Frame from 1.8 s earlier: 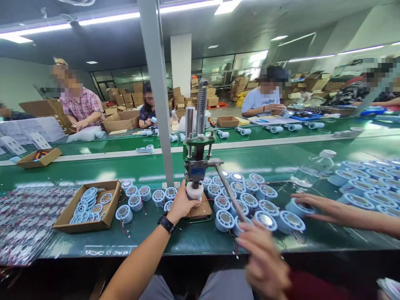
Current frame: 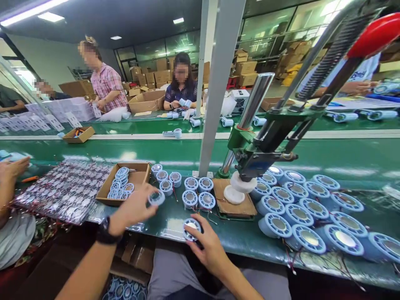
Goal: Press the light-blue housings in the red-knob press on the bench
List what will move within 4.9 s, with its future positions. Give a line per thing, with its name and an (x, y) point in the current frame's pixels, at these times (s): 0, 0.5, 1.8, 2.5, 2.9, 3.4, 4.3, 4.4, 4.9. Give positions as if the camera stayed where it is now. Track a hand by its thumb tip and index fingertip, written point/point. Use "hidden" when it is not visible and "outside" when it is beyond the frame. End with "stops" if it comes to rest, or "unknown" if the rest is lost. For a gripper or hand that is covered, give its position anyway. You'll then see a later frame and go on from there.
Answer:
red-knob press lever: (334, 88) (334, 88) (334, 88) (324, 101) (318, 105) (323, 100) (332, 90) stops
light-blue wired housing: (192, 229) (209, 232) (179, 227) (216, 198) (236, 189) (236, 191) (211, 223) (184, 226) (192, 218)
light-blue slotted ring cover: (156, 197) (186, 222) (179, 223) hidden hidden hidden hidden hidden hidden
left hand: (155, 203)/(160, 193) (187, 229)/(181, 207) (179, 230)/(171, 207) (223, 207)/(217, 188) (251, 194)/(243, 179) (249, 198)/(241, 176) (214, 235)/(208, 210) (192, 232)/(186, 211) (192, 227)/(185, 201)
right hand: (189, 237)/(183, 227) (208, 239)/(208, 221) (182, 231)/(183, 210) outside (374, 11)/(330, 37) unknown

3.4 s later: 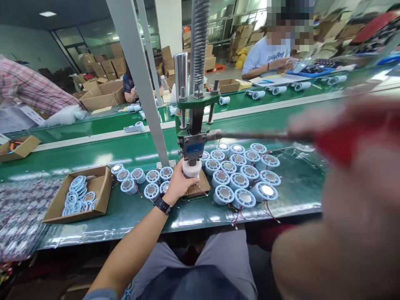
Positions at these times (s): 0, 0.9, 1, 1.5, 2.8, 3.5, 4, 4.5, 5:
red-knob press lever: (223, 83) (223, 75) stops
light-blue wired housing: (151, 192) (151, 192) (151, 192) (151, 192) (153, 196) (272, 178) hidden hidden hidden
light-blue wired housing: (152, 177) (152, 177) (152, 177) (152, 177) hidden hidden hidden (159, 202) (155, 203)
light-blue wired housing: (166, 173) (166, 173) (166, 173) (166, 173) (161, 171) (161, 172) (167, 185) (168, 190) (171, 190)
light-blue wired housing: (191, 175) (169, 213) (146, 223) (154, 213) (151, 216) (250, 188) hidden hidden hidden
left hand: (199, 180)/(191, 161) (170, 223)/(164, 201) (153, 226)/(146, 208) (155, 221)/(146, 198) (160, 176)/(165, 167) (163, 178)/(163, 169) (166, 191)/(169, 182) (159, 187)/(165, 180) (84, 202)/(90, 197)

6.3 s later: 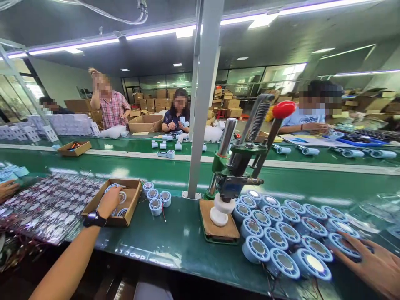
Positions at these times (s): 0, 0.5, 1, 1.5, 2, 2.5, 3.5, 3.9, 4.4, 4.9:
red-knob press lever: (270, 140) (270, 140) (270, 140) (270, 140) (270, 140) (270, 140) (270, 140) (260, 145) (289, 226) hidden
light-blue wired housing: (165, 198) (165, 198) (176, 204) (197, 249) (200, 246) (200, 246) (202, 231) (226, 211) (222, 213) (353, 267)
light-blue slotted ring cover: hidden (165, 239) (167, 240) (180, 241) (178, 238) (181, 233) hidden hidden hidden hidden
left hand: (116, 195)/(122, 191) (157, 232)/(166, 230) (167, 250)/(170, 235) (179, 249)/(183, 230) (179, 247)/(182, 225) (181, 242)/(181, 218) (204, 238)/(201, 221) (233, 212)/(224, 201) (228, 215)/(218, 196) (187, 204)/(184, 188)

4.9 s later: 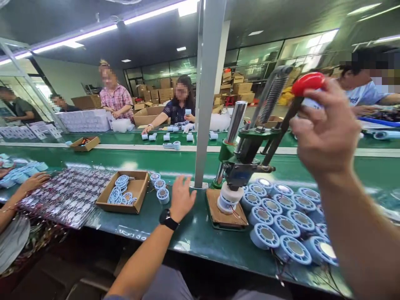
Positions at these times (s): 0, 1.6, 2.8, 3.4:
light-blue wired housing: (163, 195) (163, 195) (207, 233) (196, 230)
light-blue slotted ring cover: hidden hidden (177, 224) (196, 226)

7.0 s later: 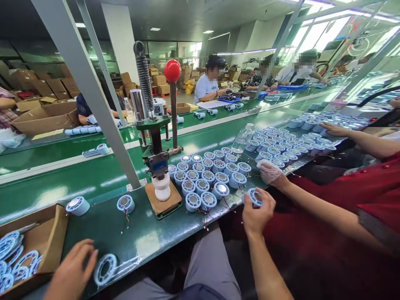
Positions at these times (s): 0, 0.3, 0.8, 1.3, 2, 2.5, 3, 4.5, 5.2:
light-blue wired housing: (255, 197) (234, 189) stops
light-blue wired housing: (126, 204) (126, 204) (126, 204) (126, 204) (123, 210) (138, 236) (141, 238) (148, 237) (139, 239)
light-blue slotted ring cover: (105, 269) (173, 283) hidden hidden hidden hidden hidden hidden hidden
light-blue slotted ring cover: hidden hidden hidden hidden hidden hidden hidden (123, 235) (140, 237)
light-blue slotted ring cover: hidden hidden hidden hidden hidden hidden hidden (109, 232) (117, 234)
left hand: (100, 250)/(97, 254) (104, 247)/(106, 246) (99, 248)/(102, 248) (69, 233)/(74, 224) (53, 232)/(48, 232) (36, 263)/(33, 257) (33, 261)/(24, 267) (126, 243)/(121, 224) (146, 239)/(136, 233)
right hand: (243, 197)/(251, 191) (228, 199)/(237, 187) (226, 213)/(237, 198) (187, 237)/(189, 229) (120, 223)/(116, 207) (135, 247)/(131, 239) (138, 246)/(133, 242) (148, 244)/(143, 228) (148, 238)/(144, 219)

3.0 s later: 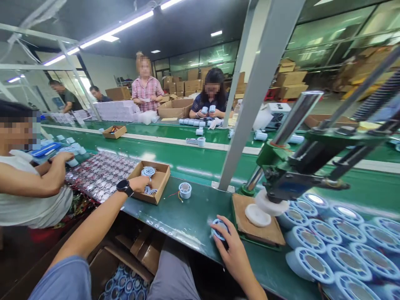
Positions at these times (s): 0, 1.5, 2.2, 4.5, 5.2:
red-knob press lever: (375, 137) (375, 137) (375, 137) (382, 119) (395, 119)
light-blue wired housing: (219, 230) (230, 236) (221, 230) (260, 212) (279, 222)
light-blue slotted ring cover: hidden (206, 214) (219, 228) hidden hidden
light-blue slotted ring cover: hidden (208, 204) (216, 211) stops
left hand: (154, 184)/(150, 184) (206, 222)/(207, 204) (224, 235)/(216, 221) (193, 195)/(203, 189) (164, 168)/(164, 170)
right hand: (215, 234)/(209, 226) (224, 241)/(226, 224) (226, 236)/(231, 217) outside (262, 216)/(284, 209)

